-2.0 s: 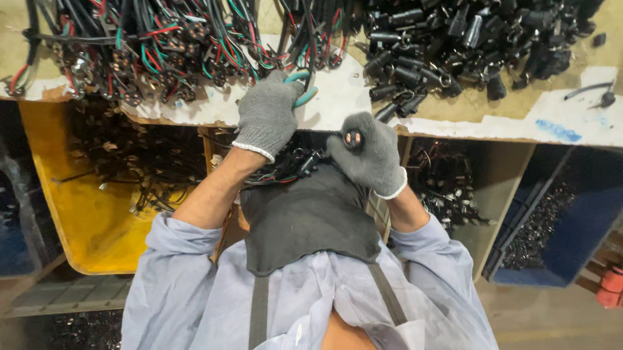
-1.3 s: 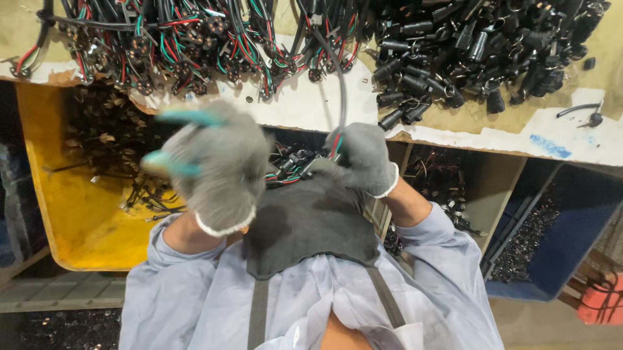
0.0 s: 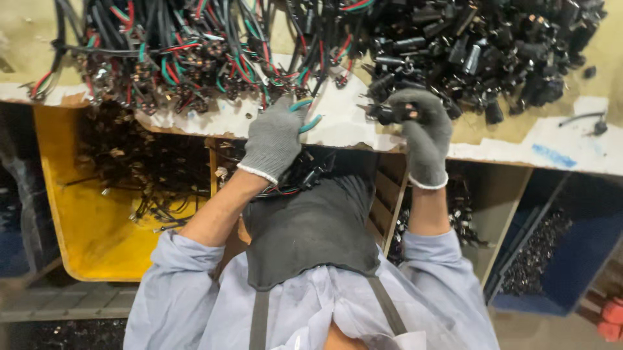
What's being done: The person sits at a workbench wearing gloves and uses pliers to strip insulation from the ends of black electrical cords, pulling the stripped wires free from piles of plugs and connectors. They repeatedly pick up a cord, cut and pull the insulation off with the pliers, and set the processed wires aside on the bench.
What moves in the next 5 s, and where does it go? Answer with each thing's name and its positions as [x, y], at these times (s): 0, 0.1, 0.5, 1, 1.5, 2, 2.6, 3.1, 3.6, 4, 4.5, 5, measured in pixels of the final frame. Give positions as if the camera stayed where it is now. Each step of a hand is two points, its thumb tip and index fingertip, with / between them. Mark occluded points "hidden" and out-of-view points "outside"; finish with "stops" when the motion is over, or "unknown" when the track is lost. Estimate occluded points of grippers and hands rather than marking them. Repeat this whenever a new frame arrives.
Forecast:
teal-handled pliers: [305, 115] [303, 110] [274, 114] [185, 171] [346, 132] [309, 110] [290, 107] [309, 140] [313, 141] [197, 130] [365, 114] [312, 101]
black cylindrical switch housing: [407, 112] [412, 116] [348, 166] [327, 179] hidden hidden hidden hidden hidden hidden hidden hidden
black cord with colored wires: [322, 58] [320, 56] [328, 78] [339, 111] [243, 149] hidden hidden hidden hidden hidden hidden hidden
black cylindrical switch housing: hidden hidden hidden hidden hidden hidden [352, 151] [349, 167] [347, 170] [346, 175] hidden hidden
black cord with colored wires: hidden hidden hidden hidden hidden [331, 61] [326, 58] [346, 96] [342, 97] [348, 107] [233, 147] hidden
left hand: [299, 125]/[303, 110] [304, 126]/[305, 111] [307, 146]/[311, 127] [273, 185]/[266, 155] [353, 147]/[351, 141] [320, 119]/[316, 113] [309, 126]/[309, 107] [337, 155]/[339, 131] [338, 156]/[341, 128] [298, 168]/[302, 161] [371, 144]/[360, 135] [329, 113]/[321, 97]
right hand: [400, 123]/[401, 99] [402, 124]/[397, 107] [322, 173]/[339, 156] [312, 192]/[325, 172] [304, 201]/[305, 180] [364, 123]/[370, 103] [332, 153]/[345, 136] [330, 188]/[348, 154] [329, 196]/[345, 159] [322, 187]/[339, 169] [315, 196]/[313, 177] [366, 87]/[369, 77]

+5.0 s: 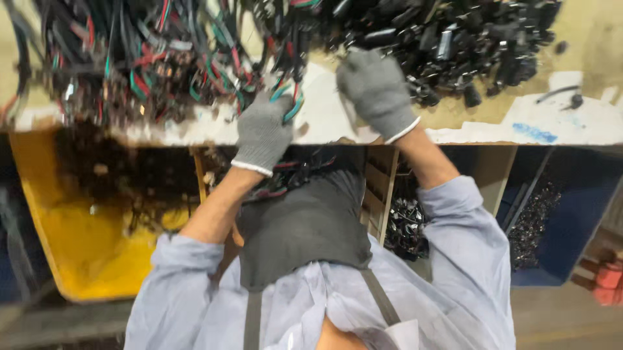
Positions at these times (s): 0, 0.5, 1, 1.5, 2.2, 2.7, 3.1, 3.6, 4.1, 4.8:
teal-handled pliers: [288, 100] [312, 89] [258, 108] [271, 143] [225, 77] [304, 110] [270, 122] [248, 120] [271, 145] [283, 149]
black cylindrical switch housing: hidden [385, 102] [345, 145] [328, 159] [319, 151] hidden hidden hidden hidden hidden
black cord with colored wires: hidden [291, 44] [306, 67] [307, 95] [285, 111] hidden hidden hidden hidden hidden
black cylindrical switch housing: hidden hidden hidden hidden hidden hidden hidden [336, 144] [327, 169] [322, 173]
black cord with colored wires: hidden hidden hidden hidden hidden hidden [276, 70] [272, 84] [281, 103] [284, 105]
left hand: [307, 110]/[296, 95] [324, 110]/[307, 94] [302, 134]/[306, 105] [292, 157]/[294, 134] [255, 89]/[244, 83] [316, 119]/[301, 115] [274, 130]/[275, 123] [283, 140]/[286, 130] [301, 165]/[308, 153] [308, 163]/[299, 152]
right hand: [341, 81]/[343, 71] [358, 95]/[378, 79] [320, 155]/[337, 133] [305, 176]/[313, 154] [306, 162]/[308, 150] [304, 197]/[301, 183] [369, 104]/[388, 94] [328, 141]/[329, 128] [305, 175]/[311, 152] [308, 203]/[309, 155]

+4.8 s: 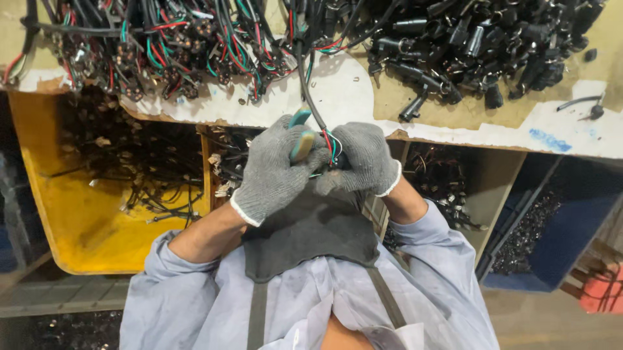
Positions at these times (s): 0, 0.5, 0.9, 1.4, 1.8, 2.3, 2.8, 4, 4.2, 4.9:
teal-handled pliers: [301, 135] [285, 232] [303, 93] [298, 100] [251, 106] [163, 149] [308, 291] [298, 57] [290, 94] [310, 109]
black cord with colored wires: [306, 89] [267, 125] hidden hidden hidden hidden hidden hidden hidden hidden
black cylindrical switch housing: hidden hidden hidden [424, 88] [337, 149] [325, 165] hidden hidden hidden hidden
black cord with colored wires: hidden hidden hidden [309, 45] [305, 63] [328, 89] [293, 116] hidden hidden hidden
black cord with colored wires: hidden hidden hidden hidden hidden hidden hidden [351, 35] [327, 68] [331, 61]
left hand: [325, 153]/[317, 140] [321, 250]/[328, 235] [312, 98]/[304, 93] [301, 113]/[300, 100] [295, 134]/[298, 104] [269, 176]/[268, 148] [315, 281]/[339, 270] [314, 77]/[316, 70] [303, 105]/[302, 98] [288, 121]/[307, 114]
right hand: [319, 193]/[324, 144] [305, 198]/[309, 180] [356, 152]/[346, 136] [412, 103]/[427, 85] [320, 159]/[326, 136] [307, 173]/[315, 153] [311, 192]/[309, 180] [380, 99]/[388, 87] [395, 86]/[412, 73] [392, 104]/[390, 85]

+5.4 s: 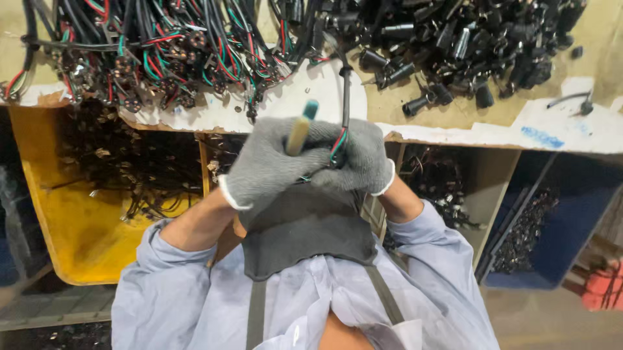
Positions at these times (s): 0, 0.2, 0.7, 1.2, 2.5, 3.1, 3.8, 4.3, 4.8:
teal-handled pliers: [302, 128] [305, 133] [303, 133] [273, 125] [332, 275] [295, 141] [323, 291] [287, 137] [290, 82]
black cylindrical switch housing: [336, 161] [335, 160] [338, 162] [342, 155] hidden [333, 168] [329, 162] [326, 157] [362, 169]
black cord with colored wires: [346, 97] [346, 99] [343, 101] [356, 98] [274, 148] [306, 114] [261, 160] [277, 106] [252, 46]
left hand: [324, 155]/[331, 130] [328, 156]/[338, 132] [322, 162]/[333, 145] [309, 151]/[315, 129] [339, 269]/[347, 258] [320, 164]/[310, 161] [330, 287]/[332, 273] [320, 145]/[311, 142] [302, 95]/[285, 98]
right hand: [313, 181]/[318, 138] [317, 186]/[307, 131] [315, 192]/[306, 138] [325, 168]/[335, 155] [313, 189]/[312, 173] [309, 190]/[320, 141] [295, 197]/[293, 176] [324, 158]/[324, 120] [338, 175]/[352, 158]

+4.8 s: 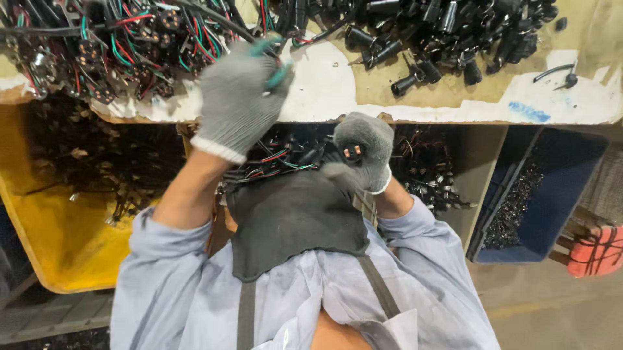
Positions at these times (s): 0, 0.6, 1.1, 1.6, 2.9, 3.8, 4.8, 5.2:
teal-handled pliers: [273, 63] [173, 134] [276, 121] [153, 113] [285, 123] [243, 111] [294, 148] [283, 89]
black cylindrical switch housing: [352, 152] [342, 159] [332, 167] [340, 161] [337, 149] [334, 147] [320, 157] [344, 144]
black cord with colored wires: [229, 24] [239, 27] [239, 27] [239, 27] [239, 27] [239, 27] [239, 27] [247, 38]
left hand: [286, 77]/[268, 81] [171, 135]/[160, 72] [205, 95]/[269, 66] [73, 98]/[146, 68] [317, 149]/[321, 127] [292, 129]/[284, 115] [310, 163]/[313, 148] [292, 96]/[278, 97]
right hand: [328, 159]/[341, 141] [333, 161]/[334, 151] [303, 169]/[301, 139] [310, 153]/[322, 150] [321, 147]/[329, 135] [301, 147]/[307, 125] [306, 156]/[303, 124] [339, 141]/[340, 127]

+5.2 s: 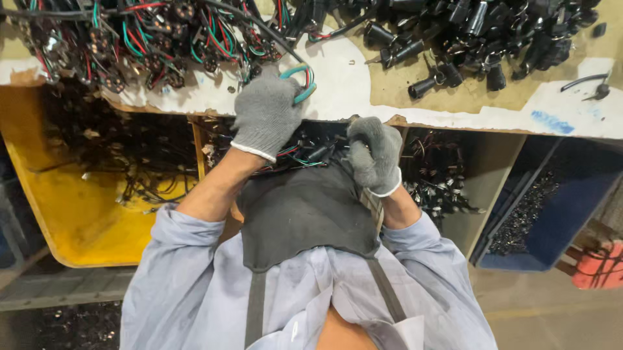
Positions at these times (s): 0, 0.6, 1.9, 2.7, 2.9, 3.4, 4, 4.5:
teal-handled pliers: [300, 84] [314, 127] [304, 280] [304, 72] [315, 81] [301, 84] [320, 119] [324, 299]
black cylindrical switch housing: [358, 144] [342, 154] hidden hidden hidden hidden hidden hidden
black cord with colored wires: [268, 31] [319, 83] [286, 124] hidden hidden hidden hidden hidden
black cylindrical switch housing: hidden hidden hidden hidden [378, 34] [377, 131] [354, 135] hidden
black cord with colored wires: hidden hidden hidden [329, 55] [353, 35] [351, 46] [319, 65] [257, 162]
left hand: [309, 91]/[295, 92] [323, 148]/[325, 134] [311, 288]/[336, 291] [313, 89]/[313, 84] [310, 89]/[310, 84] [299, 92]/[313, 76] [329, 123]/[338, 101] [348, 286]/[356, 273]
right hand: [353, 140]/[355, 126] [325, 183]/[335, 137] [311, 185]/[313, 172] [370, 54]/[380, 30] [373, 42]/[383, 21] [372, 119]/[368, 120] [323, 157]/[340, 116] [315, 186]/[307, 172]

